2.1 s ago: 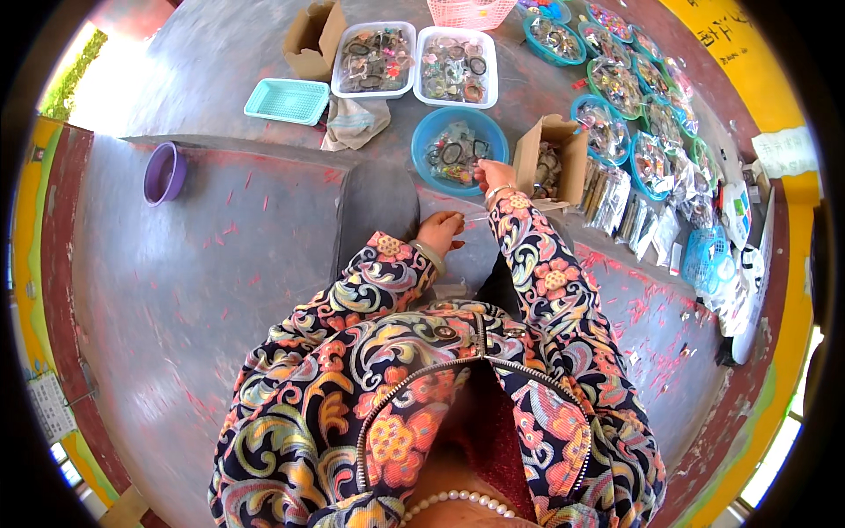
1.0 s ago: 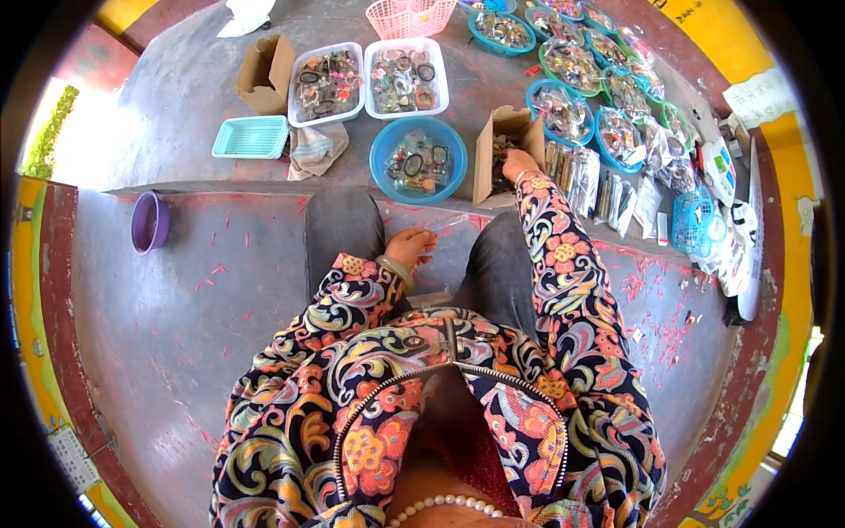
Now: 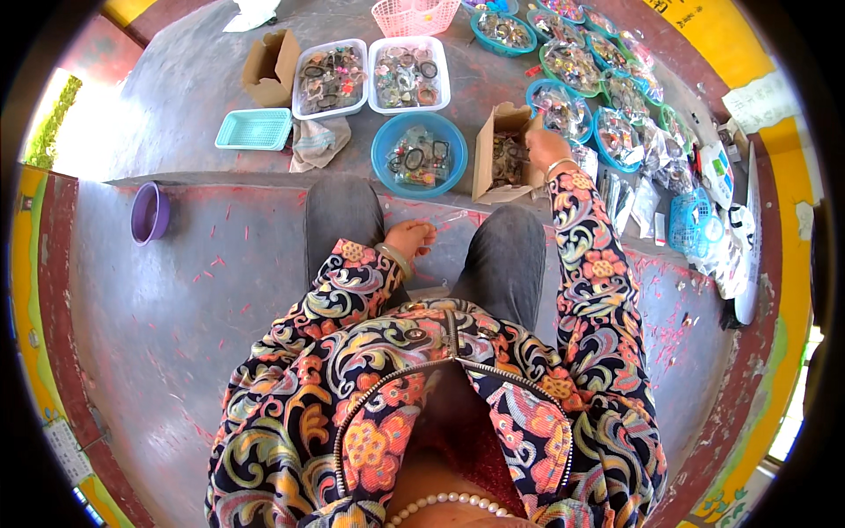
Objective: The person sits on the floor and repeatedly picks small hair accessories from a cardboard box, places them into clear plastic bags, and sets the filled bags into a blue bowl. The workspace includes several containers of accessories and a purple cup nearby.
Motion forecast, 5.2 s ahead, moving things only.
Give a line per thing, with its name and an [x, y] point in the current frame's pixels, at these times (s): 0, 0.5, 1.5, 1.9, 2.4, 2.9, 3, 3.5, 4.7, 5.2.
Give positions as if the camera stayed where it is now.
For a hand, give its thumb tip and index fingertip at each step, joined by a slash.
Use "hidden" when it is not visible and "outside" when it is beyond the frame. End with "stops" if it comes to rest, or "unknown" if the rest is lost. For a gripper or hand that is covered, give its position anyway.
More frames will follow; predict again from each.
black hair tie in clear bag: hidden [444, 204] [446, 222] [449, 232] [444, 221] [446, 220] [441, 217] [430, 202] [406, 144] [406, 144]
left hand: [427, 226]/[432, 228] [422, 208]/[427, 212] [435, 232]/[438, 228] [440, 239]/[442, 237] [433, 224]/[436, 227] [433, 224]/[437, 226] [430, 220]/[434, 222] [421, 212]/[429, 214] [422, 220]/[428, 219] [424, 224]/[429, 224]
right hand: [533, 147]/[532, 147] [457, 213]/[457, 215] [460, 207]/[454, 207] [459, 209]/[454, 212] [461, 207]/[456, 208] [459, 205]/[456, 211] [458, 205]/[454, 212] [442, 223]/[443, 228] [449, 184]/[443, 188] [534, 162]/[528, 163]

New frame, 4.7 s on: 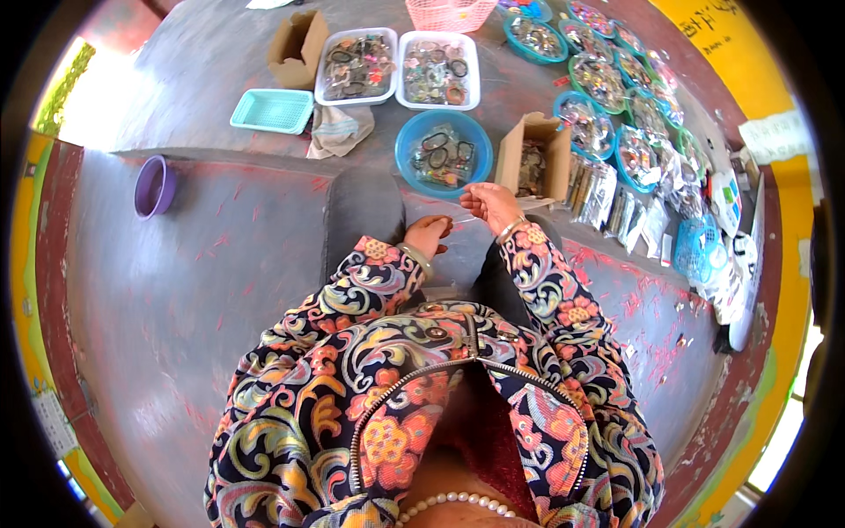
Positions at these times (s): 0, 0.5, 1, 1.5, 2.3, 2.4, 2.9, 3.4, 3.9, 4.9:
thin dark hair tie in clear bag: hidden hidden hidden [541, 162] [459, 209] [463, 215] [471, 225] [472, 234] [475, 234] [449, 212]
left hand: [444, 220]/[450, 219] [446, 224]/[450, 224] [449, 226]/[454, 231] [449, 226]/[454, 228] [454, 221]/[456, 221] [457, 225]/[459, 227] [462, 239]/[464, 236] [463, 245]/[465, 242] [461, 244]/[465, 240] [449, 213]/[450, 216]
right hand: [474, 186]/[467, 190] [559, 175]/[553, 175] [529, 182]/[530, 182] [553, 167]/[559, 164] [476, 220]/[474, 220] [480, 216]/[476, 218] [489, 211]/[481, 216] [483, 216]/[476, 218] [485, 212]/[478, 214] [463, 232]/[461, 235]

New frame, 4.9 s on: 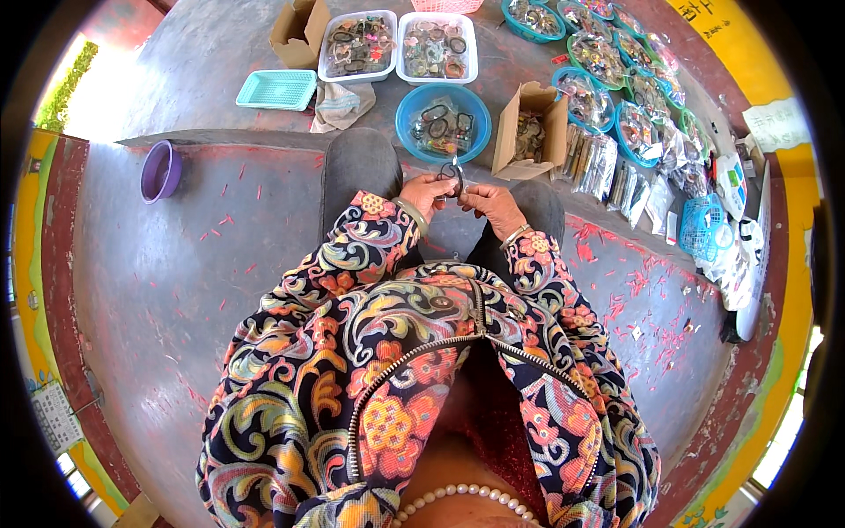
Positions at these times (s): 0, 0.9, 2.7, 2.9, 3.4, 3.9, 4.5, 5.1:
bagged dark hair accessory with amber ornament: hidden hidden hidden [539, 130] [496, 163] [461, 184] [462, 202] [466, 205]
left hand: [450, 179]/[452, 182] [439, 174]/[443, 179] [454, 196]/[458, 200] [452, 196]/[457, 200] [450, 179]/[459, 186] [451, 181]/[455, 174] [453, 179]/[460, 186] [456, 182]/[459, 189]
right hand: [465, 197]/[463, 201] [472, 186]/[470, 188] [544, 144]/[541, 143] [561, 130]/[557, 131] [511, 172]/[513, 172] [473, 194]/[484, 183] [468, 202]/[466, 202] [471, 203]/[471, 207]

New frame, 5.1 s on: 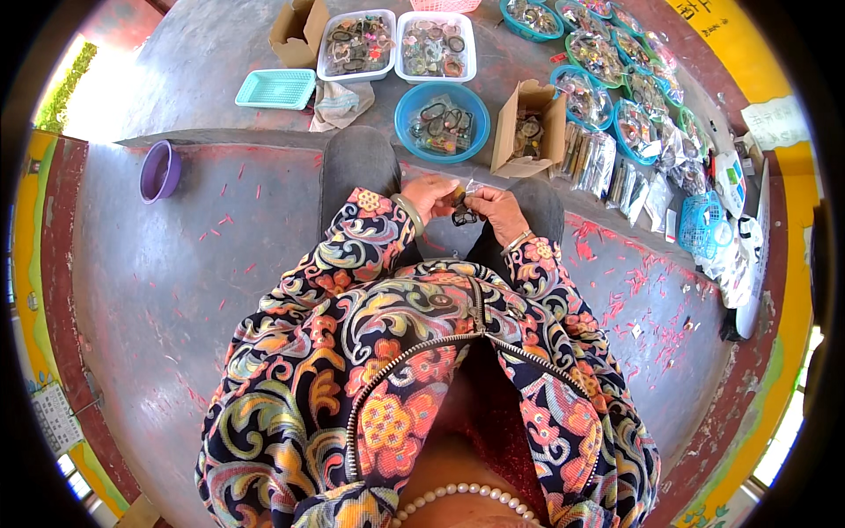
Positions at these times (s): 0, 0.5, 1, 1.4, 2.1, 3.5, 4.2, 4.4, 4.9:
bagged dark hair accessory with amber ornament: [463, 203] [462, 198] [458, 196] [464, 202] [469, 204] [468, 211] [461, 210] [454, 194] [451, 186]
left hand: [453, 180]/[457, 187] [459, 187]/[459, 189] [454, 192]/[452, 191] [461, 197]/[461, 195] [463, 200]/[467, 200] [467, 204]/[467, 210] [464, 205]/[462, 208] [457, 187]/[457, 188] [454, 180]/[459, 184]
right hand: [469, 201]/[469, 204] [470, 195]/[469, 200] [466, 197]/[466, 201] [472, 196]/[471, 197] [468, 195]/[464, 192] [480, 187]/[478, 188] [478, 183]/[472, 186] [475, 184]/[470, 186] [460, 198]/[456, 202]

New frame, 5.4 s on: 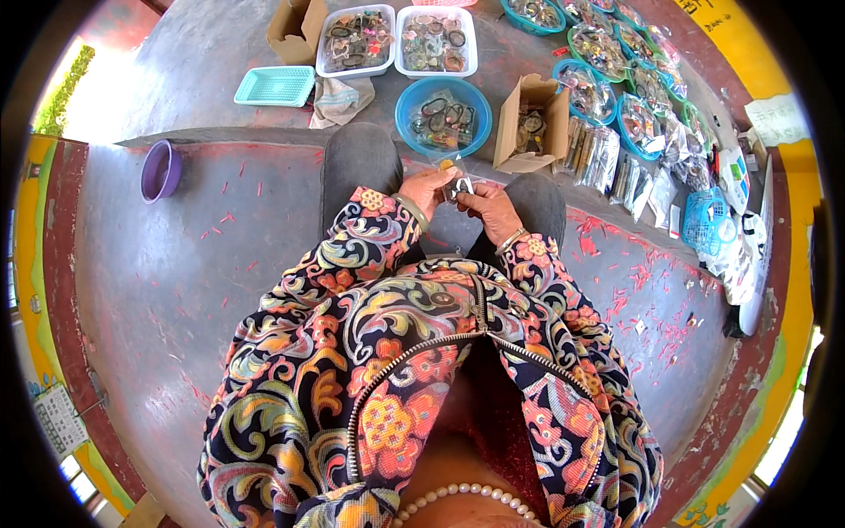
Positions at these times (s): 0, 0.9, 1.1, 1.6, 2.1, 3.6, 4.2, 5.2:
bagged dark hair accessory with amber ornament: [454, 180] [473, 161] [469, 130] hidden hidden hidden hidden hidden
left hand: [448, 169]/[459, 175] [427, 167]/[431, 166] [428, 175]/[434, 173] [449, 202]/[456, 204] [452, 204]/[458, 204] [437, 204]/[441, 204] [432, 202]/[437, 205] [423, 199]/[427, 201]
right hand: [462, 197]/[461, 200] [485, 167]/[482, 165] [483, 137]/[480, 132] [460, 136]/[453, 135] [449, 152]/[441, 151] [525, 122]/[527, 130] [530, 116]/[530, 122] [543, 121]/[538, 120]

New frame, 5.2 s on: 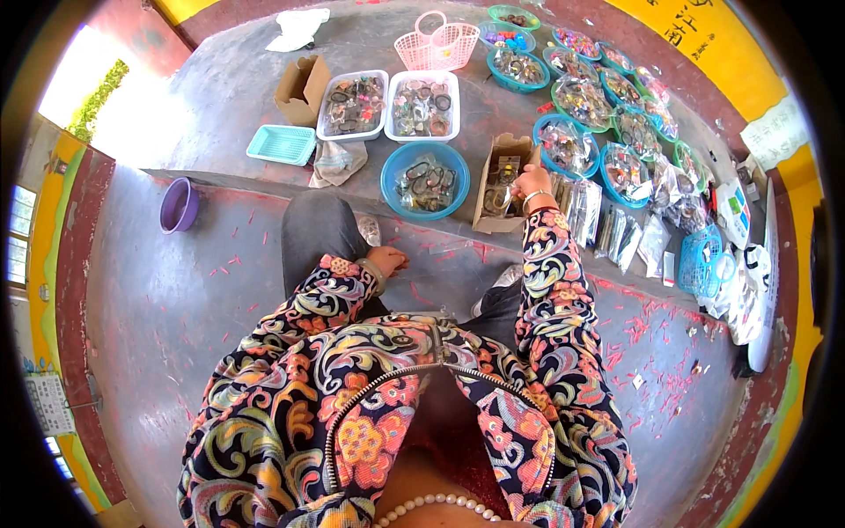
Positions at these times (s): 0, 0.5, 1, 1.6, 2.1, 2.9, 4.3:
yellow hair tie in clear bag: [499, 198] [496, 196] [521, 177] [379, 170] [387, 194] stops
left hand: [402, 257]/[407, 259] [398, 260]/[403, 262] [399, 263]/[404, 265] [371, 189]/[383, 183] [376, 195]/[386, 197] stops
right hand: [519, 178]/[515, 177] [515, 173]/[510, 173] [528, 155]/[532, 155] [414, 179]/[413, 176] [403, 185]/[401, 186] [400, 187]/[403, 189] [502, 154]/[493, 152]

